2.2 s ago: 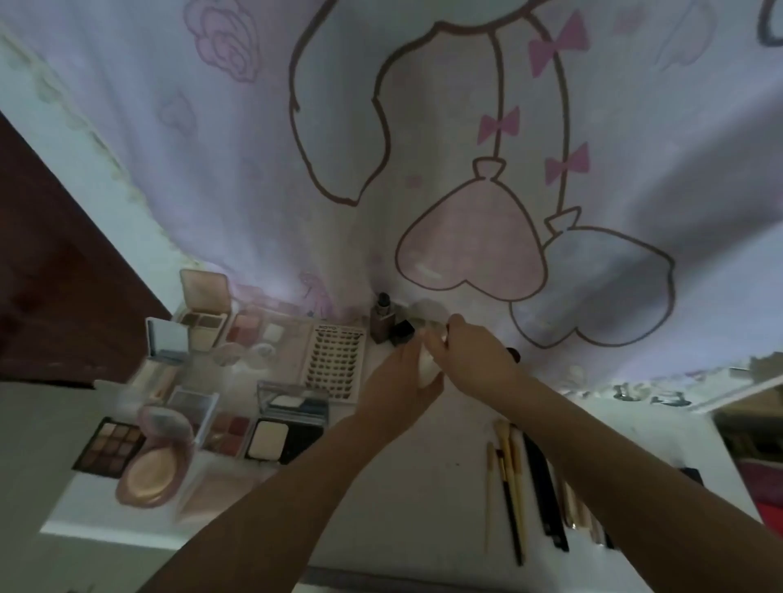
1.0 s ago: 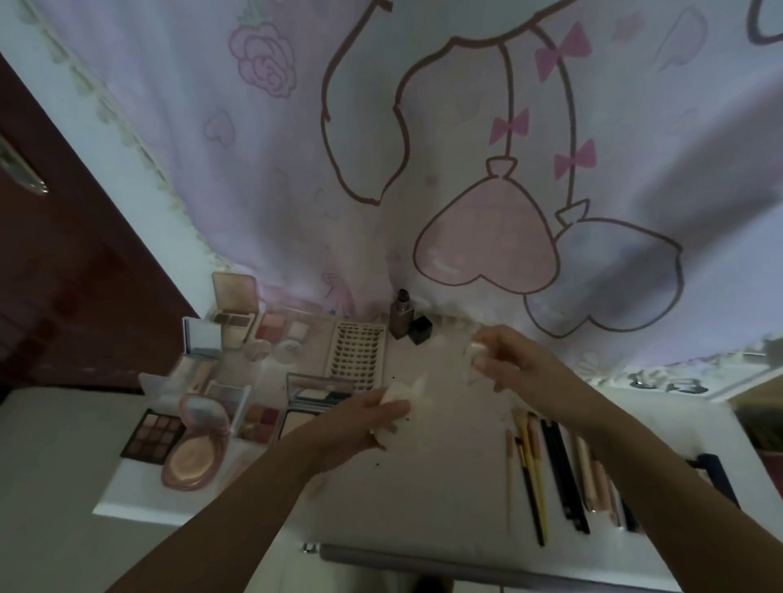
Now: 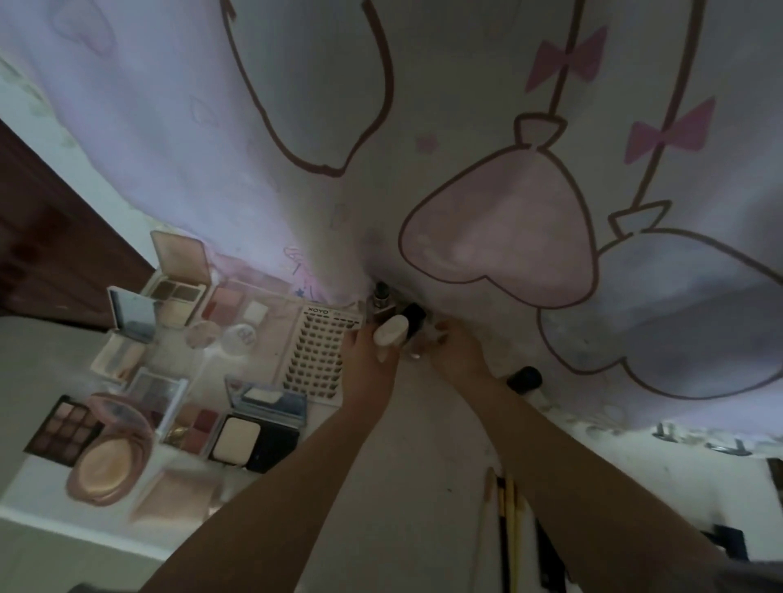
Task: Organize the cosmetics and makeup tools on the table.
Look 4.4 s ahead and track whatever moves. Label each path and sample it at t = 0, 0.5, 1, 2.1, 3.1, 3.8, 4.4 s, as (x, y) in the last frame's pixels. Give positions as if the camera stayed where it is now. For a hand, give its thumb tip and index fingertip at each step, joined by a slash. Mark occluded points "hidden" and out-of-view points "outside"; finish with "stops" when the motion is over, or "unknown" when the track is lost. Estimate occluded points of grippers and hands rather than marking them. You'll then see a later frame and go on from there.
beige foundation bottle: hidden (508, 402) (472, 397) (401, 476) (410, 432) (407, 404) (405, 394)
black foundation cap with applicator: (525, 379) (523, 377) (502, 377) (460, 457) (544, 388) (547, 371) (560, 347)
left hand: (390, 344)/(378, 329) (514, 405)/(510, 390) (505, 407)/(489, 412) (444, 494)/(429, 489) (443, 456)/(436, 432) (434, 433)/(422, 401) (426, 410)/(422, 392)
right hand: (421, 338)/(434, 326) (510, 365)/(528, 374) (487, 323)/(527, 370) (439, 408)/(467, 430) (532, 350)/(534, 374) (534, 321)/(532, 366) (568, 318)/(554, 347)

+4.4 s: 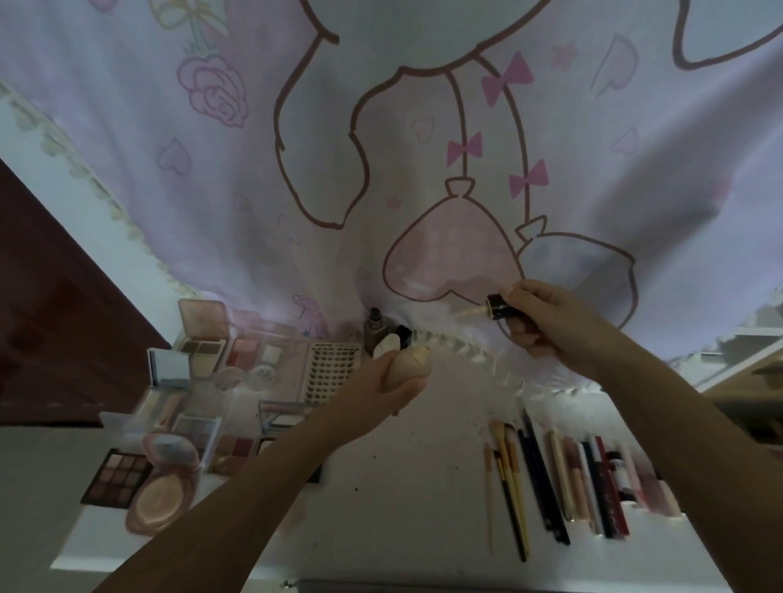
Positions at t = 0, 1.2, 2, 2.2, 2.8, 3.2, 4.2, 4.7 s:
beige foundation bottle: (409, 366) (431, 354) stops
black foundation cap with applicator: (499, 307) (452, 355) stops
thin wooden makeup brush: (488, 495) (488, 495) (484, 464) (466, 463) (346, 449) (350, 470) stops
black-handled makeup brush: (510, 504) (510, 504) (510, 501) (498, 477) (368, 478) (371, 435) (384, 460) (384, 460)
yellow brush with light bristles: (509, 479) (509, 479) (509, 479) (509, 479) (509, 479) (509, 479) (404, 460) (398, 463)
yellow brush with dark bristles: (517, 474) (517, 474) (517, 474) (517, 474) (517, 474) (517, 474) (435, 444) (437, 449)
left hand: (425, 378)/(420, 366) (441, 362)/(421, 350) (486, 471)/(472, 471) (468, 474)/(455, 469) (342, 463)/(336, 468) (387, 450)/(374, 438) (408, 450)/(400, 442) (420, 439)/(405, 438)
right hand: (502, 291)/(498, 311) (445, 365)/(451, 355) (500, 473)/(506, 470) (501, 473)/(507, 479) (370, 447)/(381, 458) (420, 432)/(431, 441) (427, 442)/(438, 438) (454, 433)/(466, 446)

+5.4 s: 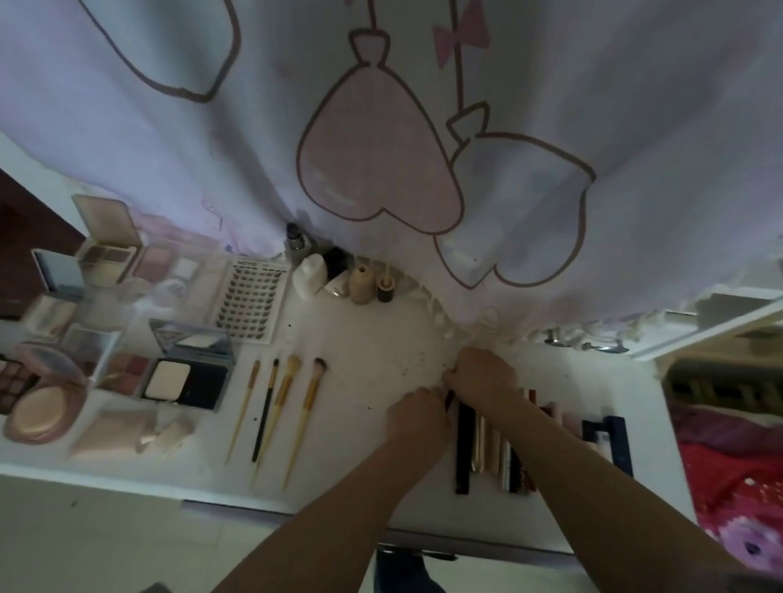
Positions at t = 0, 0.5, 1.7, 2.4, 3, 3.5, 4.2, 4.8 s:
slim black eyeliner pen: (448, 400) (381, 417) (306, 433) (332, 411) stops
black eyeliner cap: hidden (378, 456) (330, 426) stops
slim black makeup pen: (461, 450) (461, 450) (461, 450) (461, 450) (454, 403) (379, 419) (372, 450) (347, 422)
black makeup pen cap: hidden hidden hidden hidden hidden (346, 489) (400, 458) (352, 457)
left hand: (446, 404)/(435, 404) (387, 394)/(385, 387) (342, 394)/(326, 414) (423, 393)/(412, 398) (448, 408)/(439, 409) (389, 401)/(389, 398) (387, 423)/(394, 431) (364, 399)/(352, 411)
right hand: (447, 369)/(461, 381) (395, 373)/(412, 411) (364, 398)/(372, 418) (459, 359)/(466, 376) (458, 379)/(469, 391) (403, 393)/(401, 417) (434, 395)/(436, 410) (382, 396)/(390, 415)

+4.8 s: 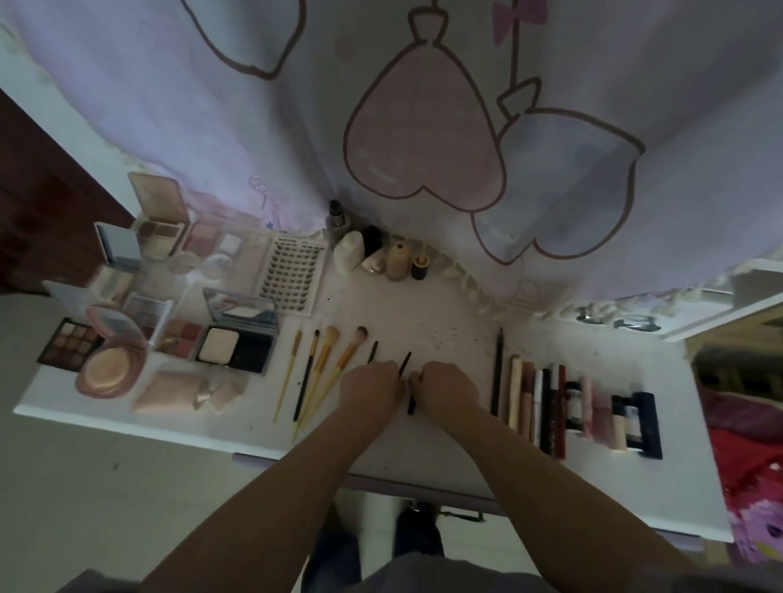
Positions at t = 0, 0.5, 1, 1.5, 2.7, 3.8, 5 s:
slim black makeup pen: (399, 377) (361, 403) stops
black makeup pen cap: (412, 401) (417, 392) (422, 383) stops
long black eyebrow pencil: (497, 379) (497, 379) (479, 383) (418, 384) (397, 395) (403, 400) (403, 400)
clear pencil cap: (500, 335) (486, 348) (468, 363) (447, 381) hidden hidden (441, 426)
gold mascara tube: (514, 393) (514, 393) (514, 393) (514, 393) (514, 393) (501, 355) (430, 382)
left hand: (399, 370)/(387, 380) (442, 366)/(428, 368) (475, 367)/(466, 367) (412, 378)/(399, 382) (411, 358)/(397, 368) (491, 362)/(480, 355) (442, 368)/(426, 386)
right hand: (416, 367)/(423, 386) (479, 330)/(488, 348) (477, 327)/(492, 340) (434, 372)/(439, 396) (428, 361)/(439, 373) (486, 327)/(506, 360) (453, 357)/(455, 366)

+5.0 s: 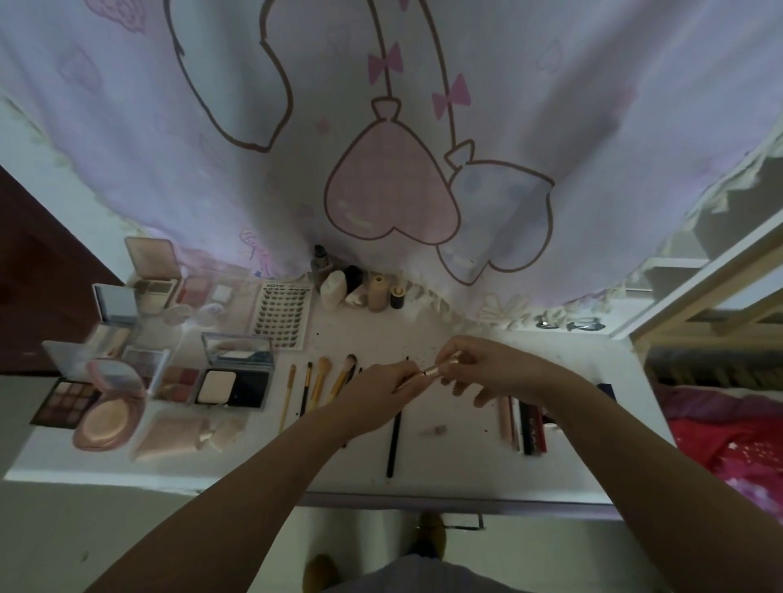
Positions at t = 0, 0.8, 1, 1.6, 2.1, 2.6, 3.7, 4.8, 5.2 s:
gold mascara tube: (418, 378) (406, 379) (419, 392) (454, 410) (406, 381) hidden (392, 375) stops
gold-handled mascara wand: (445, 366) (463, 354) (488, 366) (496, 391) (423, 382) (401, 385) (409, 368) stops
pink-brown makeup tube: (504, 419) (504, 419) (504, 419) (504, 419) (504, 419) (504, 419) (438, 359) (423, 371) (429, 376)
pink-handled applicator wand: hidden hidden hidden hidden hidden hidden hidden (488, 361) (476, 383)
left hand: (427, 375)/(415, 393) (424, 367)/(413, 394) (444, 383)/(430, 408) (458, 417)/(457, 423) (413, 381)/(400, 387) (403, 368)/(390, 365) (439, 367)/(428, 375) (423, 377)/(418, 376) (426, 376)/(422, 394)
right hand: (435, 362)/(438, 371) (467, 358)/(464, 356) (496, 373)/(492, 369) (492, 410)/(488, 410) (416, 393)/(428, 406) (412, 382)/(426, 395) (440, 349)/(449, 363) (496, 358)/(488, 370) (468, 400)/(472, 404)

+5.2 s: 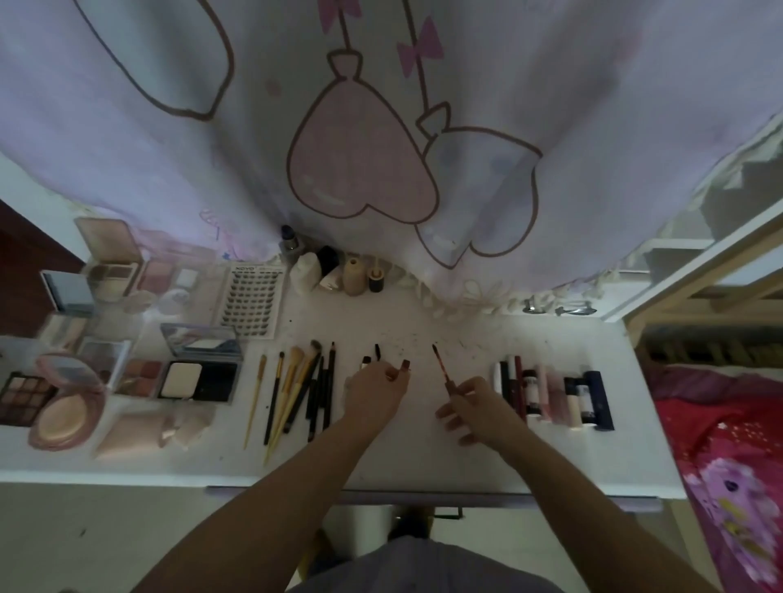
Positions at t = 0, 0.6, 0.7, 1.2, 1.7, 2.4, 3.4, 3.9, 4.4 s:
pink-brown makeup tube: (403, 370) (387, 366) (386, 366) (392, 375) (392, 375) (392, 375) (392, 375) (392, 375) hidden
pink-handled applicator wand: (449, 383) (400, 373) (399, 373) (403, 363) stops
white and silver mascara tube: (497, 378) (497, 378) (497, 378) (497, 378) (497, 363) (426, 403) (408, 439) (417, 392) (420, 365)
silver-handled mascara wand: hidden hidden hidden hidden hidden hidden (464, 395) (482, 378) (424, 386)
left hand: (404, 366)/(400, 384) (390, 364)/(372, 367) (390, 363)/(372, 364) (492, 381)/(476, 378) (482, 373)/(465, 370) (432, 378)/(413, 379) (423, 395)/(407, 425) (413, 390)/(416, 389) (414, 367)/(398, 369)
right hand: (447, 392)/(452, 395) (401, 384)/(410, 396) (396, 386)/(406, 398) (511, 347)/(513, 357) (468, 345)/(495, 368) (439, 361)/(443, 380) (475, 393)/(471, 392) (492, 385)/(480, 377) (425, 391)/(432, 399)

